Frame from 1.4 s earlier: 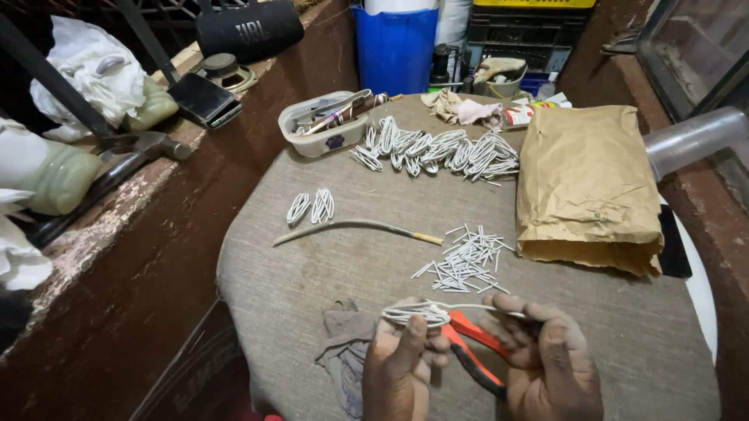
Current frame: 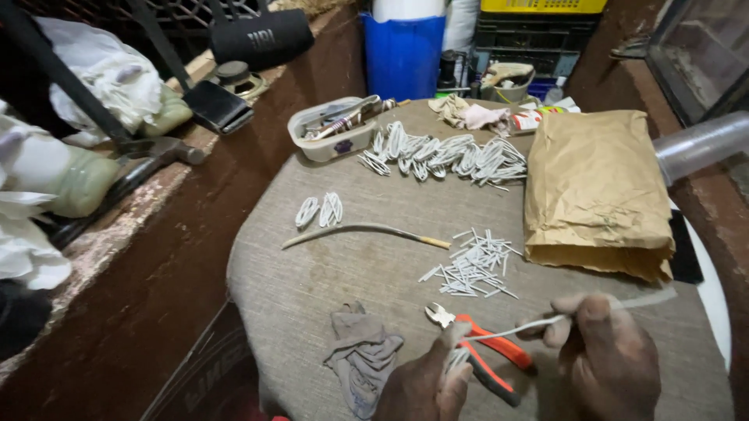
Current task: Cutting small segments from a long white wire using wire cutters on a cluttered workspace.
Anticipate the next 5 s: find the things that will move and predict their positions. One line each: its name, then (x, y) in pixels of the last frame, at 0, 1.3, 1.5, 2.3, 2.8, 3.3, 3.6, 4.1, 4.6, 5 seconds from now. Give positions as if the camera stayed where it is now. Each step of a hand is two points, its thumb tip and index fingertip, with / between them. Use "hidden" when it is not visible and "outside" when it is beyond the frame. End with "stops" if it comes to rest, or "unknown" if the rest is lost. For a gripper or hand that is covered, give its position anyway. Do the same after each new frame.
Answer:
long white wire with coiled end: (470, 340) (428, 286) (444, 306) (427, 299) (460, 305) (503, 344) (496, 332) (419, 305) (461, 306) (481, 305)
left hand: (464, 372)/(467, 321) (417, 318)/(410, 281) (441, 333)/(430, 293) (381, 301)/(397, 279) (419, 368)/(435, 318) (464, 405)/(480, 353) (453, 392)/(463, 348) (360, 302)/(371, 289) (395, 340)/(381, 286) (365, 321)/(386, 309)
right hand: (595, 300)/(559, 302) (622, 290)/(584, 291) (634, 284)/(600, 291) (643, 321)/(608, 317) (671, 259)/(633, 272) (675, 256)/(654, 270) (648, 268)/(603, 269) (532, 344)/(501, 337) (599, 291)/(569, 305) (574, 307)/(544, 312)

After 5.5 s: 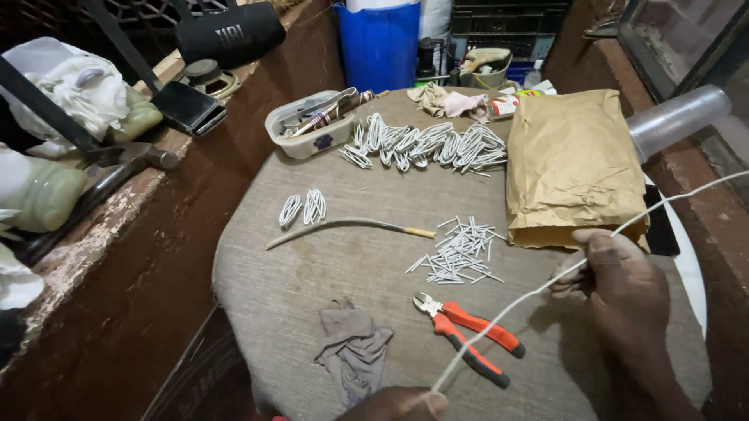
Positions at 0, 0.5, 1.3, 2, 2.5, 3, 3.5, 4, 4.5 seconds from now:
long white wire with coiled end: (521, 299) (524, 297) (542, 311) (543, 317) (444, 288) (406, 281) (411, 285) (365, 283) (358, 289)
left hand: (440, 394)/outside (450, 345)/(455, 401) (484, 374)/(508, 363) (485, 392)/(506, 378) (384, 317)/(377, 326) (345, 286)/(346, 296) (342, 299)/(358, 297) (453, 292)/(446, 301) (452, 303)/(463, 304)
right hand: (601, 236)/(575, 238) (620, 249)/(593, 245) (684, 211)/(641, 270) (611, 209)/(606, 260) (653, 238)/(624, 236) (573, 275)/(568, 269) (571, 271)/(587, 271) (553, 283)/(550, 287) (548, 293)/(535, 298)

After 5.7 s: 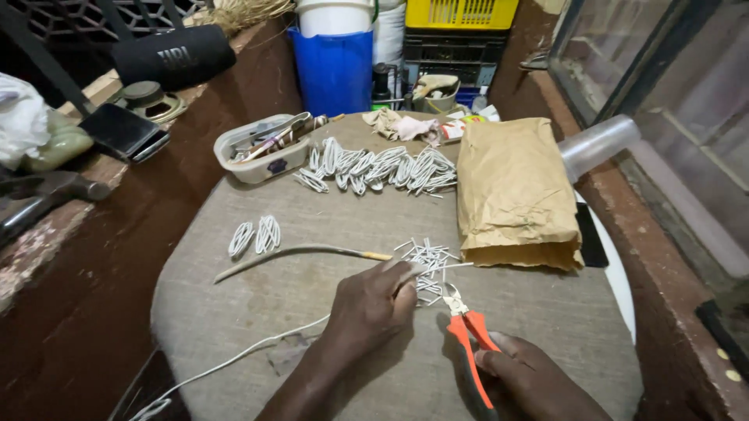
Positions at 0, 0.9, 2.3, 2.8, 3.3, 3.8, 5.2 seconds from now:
long white wire with coiled end: (293, 332) (281, 342) (284, 340) (274, 342) (269, 346) (270, 345) (230, 368)
orange-handled wire cutters: (468, 327) (483, 376) (483, 376) (490, 377) (503, 341) (509, 332) (440, 301)
left hand: (412, 286)/(418, 267) (427, 311)/(432, 301) (430, 312)/(430, 301) (421, 300)/(424, 282) (421, 301)/(420, 283) (420, 298)/(419, 306) (404, 288)/(408, 268)
right hand: (478, 356)/(480, 367) (474, 294)/(454, 286) (485, 282)/(463, 282) (497, 408)/(526, 380) (521, 349)/(519, 351) (521, 361)/(543, 357) (436, 323)/(439, 316)

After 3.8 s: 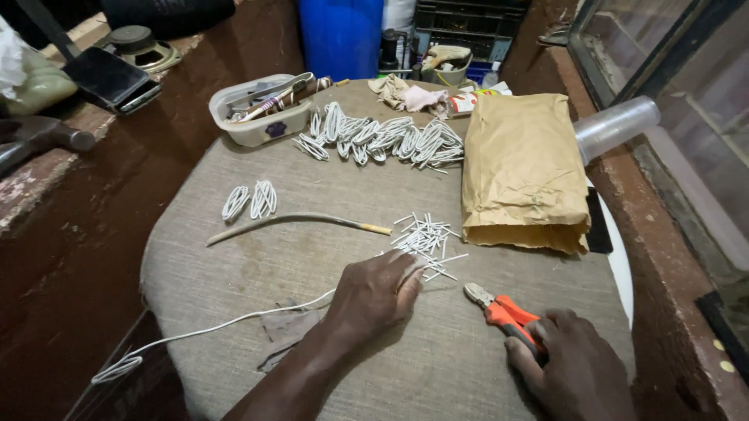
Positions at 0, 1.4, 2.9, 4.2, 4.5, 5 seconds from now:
long white wire with coiled end: (260, 313) (218, 334) (218, 343) (230, 359) (228, 354) (217, 349)
orange-handled wire cutters: (506, 315) (439, 279) (428, 285) (422, 281) (422, 276) (443, 272)
left hand: (417, 276)/(415, 283) (402, 264)/(406, 244) (373, 262)/(362, 275) (382, 278)/(386, 272) (387, 270)/(382, 273) (386, 273)/(380, 268)
right hand: (513, 343)/(535, 341) (432, 301)/(435, 295) (421, 311)/(419, 319) (404, 298)/(391, 298) (402, 290)/(392, 274) (413, 282)/(415, 273)

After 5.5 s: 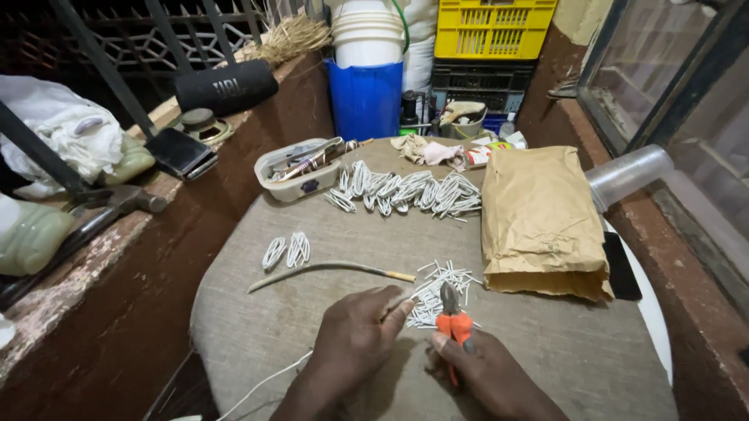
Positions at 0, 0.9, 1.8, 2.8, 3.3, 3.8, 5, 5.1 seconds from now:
long white wire with coiled end: (263, 381) (235, 368) (270, 352) (254, 378) (244, 374) (223, 373) (230, 349) (233, 353)
orange-handled wire cutters: (454, 325) (448, 321) (462, 320) (442, 323) (436, 326) (436, 324) (452, 323) (444, 330)
left hand: (411, 305)/(409, 299) (410, 316)/(416, 308) (415, 304)/(417, 283) (410, 295)/(401, 307) (413, 303)/(409, 311) (407, 305)/(399, 313) (397, 313)/(398, 301) (398, 317)/(400, 300)
right hand: (435, 338)/(454, 364) (431, 335)/(418, 347) (443, 331)/(454, 343) (444, 343)/(444, 349) (424, 344)/(412, 336) (423, 343)/(438, 336) (434, 352)/(443, 370) (432, 356)/(425, 348)

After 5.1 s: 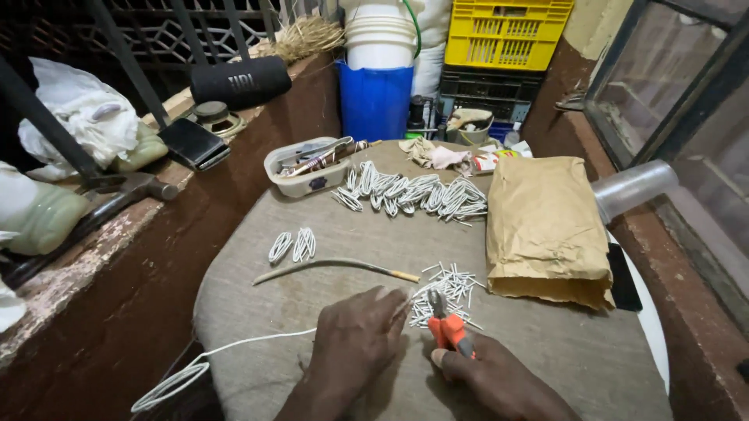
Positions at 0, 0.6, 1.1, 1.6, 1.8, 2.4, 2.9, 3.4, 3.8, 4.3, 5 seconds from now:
long white wire with coiled end: (240, 341) (236, 331) (269, 335) (249, 354) (250, 357) (256, 367) (276, 351) (286, 359) (290, 362) (394, 306) (294, 353)
left hand: (403, 314)/(406, 298) (409, 311)/(410, 300) (401, 315)/(394, 310) (403, 309)/(401, 298) (413, 309)/(404, 308) (403, 316)/(400, 303) (380, 317)/(380, 303) (393, 317)/(395, 305) (394, 314)/(390, 309) (392, 314)/(380, 327) (397, 318)/(396, 312)
right hand: (435, 355)/(427, 347) (427, 342)/(425, 332) (429, 339)/(434, 372) (442, 353)/(441, 363) (436, 347)/(429, 354) (430, 333)/(418, 330) (431, 335)/(443, 366) (426, 346)/(426, 357) (427, 331)/(417, 321) (443, 327)/(430, 355) (428, 335)/(421, 351)

